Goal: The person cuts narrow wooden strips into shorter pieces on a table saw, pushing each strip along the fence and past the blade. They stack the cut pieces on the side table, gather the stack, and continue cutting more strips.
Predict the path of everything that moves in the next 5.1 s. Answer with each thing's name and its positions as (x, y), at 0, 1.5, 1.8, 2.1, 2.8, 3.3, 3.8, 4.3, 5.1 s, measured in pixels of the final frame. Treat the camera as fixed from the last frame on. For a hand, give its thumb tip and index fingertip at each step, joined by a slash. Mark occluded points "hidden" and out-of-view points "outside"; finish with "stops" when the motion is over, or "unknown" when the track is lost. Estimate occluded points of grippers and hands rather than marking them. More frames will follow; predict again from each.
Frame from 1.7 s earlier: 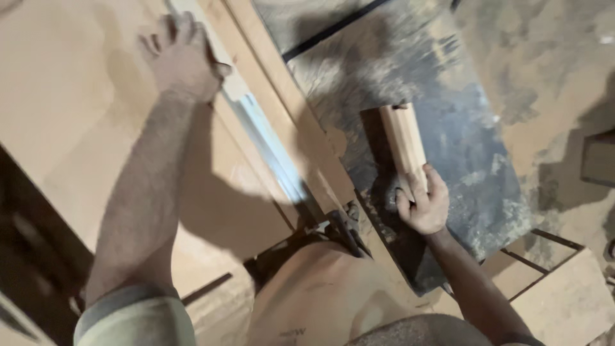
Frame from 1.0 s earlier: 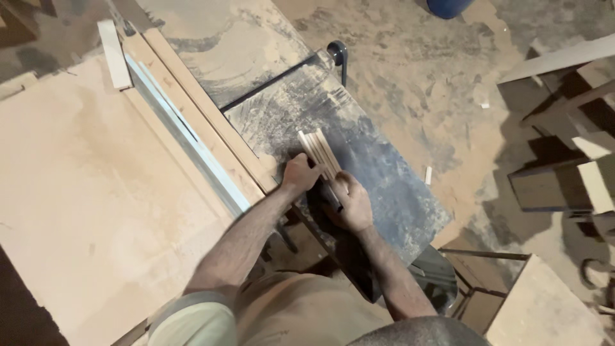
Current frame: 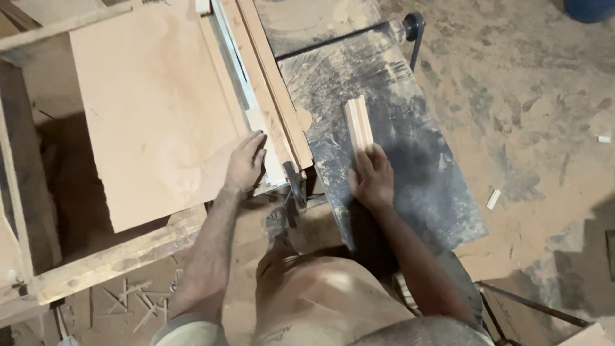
bundle of wooden strips: (360, 130) (370, 144) (364, 134) (362, 128) (363, 134) (369, 150) (370, 147) (374, 135) (364, 131)
pale wooden strip: (265, 146) outside outside outside hidden hidden hidden hidden hidden
pale wooden strip: hidden hidden (350, 132) (260, 106) (266, 146) (244, 84) (219, 13) stops
pale wooden strip: hidden hidden hidden hidden hidden hidden hidden (352, 132) (259, 131)
left hand: (265, 152)/(265, 137) (348, 129)/(340, 128) (354, 135)/(354, 135) (262, 111)/(252, 94) (274, 166)/(264, 136) (253, 105)/(243, 76) (276, 28)/(274, 21) (353, 125)/(354, 123) (265, 151)/(258, 131)
right hand: (352, 171)/(360, 149) (361, 185)/(368, 163) (354, 178)/(366, 152) (354, 171)/(362, 148) (356, 177)/(362, 156) (365, 186)/(369, 168) (367, 185)/(380, 166) (357, 179)/(374, 154) (353, 173)/(369, 151)

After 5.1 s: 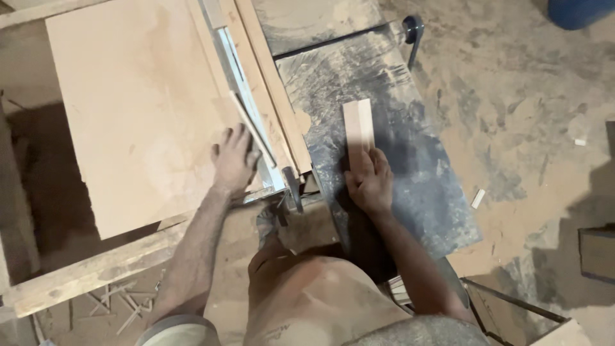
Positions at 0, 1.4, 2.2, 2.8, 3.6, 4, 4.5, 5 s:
bundle of wooden strips: (359, 133) (359, 139) (367, 155) (361, 142) (353, 132) (354, 133) (351, 151) (346, 159)
pale wooden strip: (253, 130) (257, 138) (227, 49) outside outside outside hidden hidden
pale wooden strip: hidden hidden hidden hidden (251, 148) (261, 146) (250, 110) (216, 14)
left hand: (259, 150)/(252, 129) (260, 165)/(255, 142) (232, 76)/(225, 51) (359, 144)/(342, 139) (240, 145)/(245, 141) (261, 148)/(252, 131) (250, 110)/(241, 95) outside
right hand: (348, 174)/(365, 152) (351, 180)/(366, 156) (359, 192)/(374, 170) (352, 184)/(365, 164) (348, 170)/(353, 156) (350, 171)/(357, 158) (361, 184)/(364, 168) (359, 187)/(367, 178)

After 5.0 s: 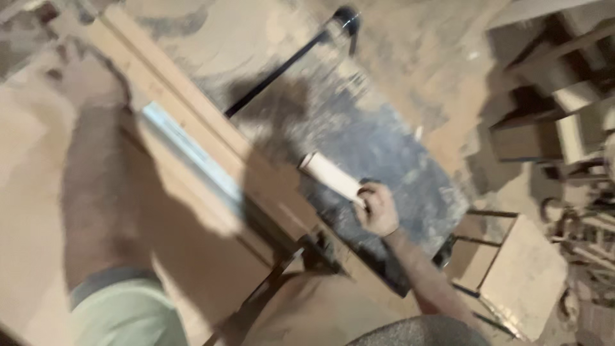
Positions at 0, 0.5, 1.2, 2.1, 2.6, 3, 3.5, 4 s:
pale wooden strip: hidden hidden (254, 212) (148, 116) (83, 48) stops
pale wooden strip: hidden hidden (338, 180) (352, 202) (371, 167) (324, 198) (261, 244) (219, 258)
left hand: (100, 47)/(78, 25) (319, 197)/(310, 197) (251, 207)/(230, 197) (139, 110)/(119, 92) (93, 88)/(86, 85) (300, 249)/(283, 223) (274, 239)/(254, 229) (218, 252)/(195, 248)
right hand: (355, 199)/(361, 190) (354, 210)/(341, 198) (357, 204)/(357, 190) (372, 228)/(373, 211) (382, 205)/(389, 190) (341, 230)/(338, 217) (300, 268)/(290, 261) (269, 311)/(271, 308)

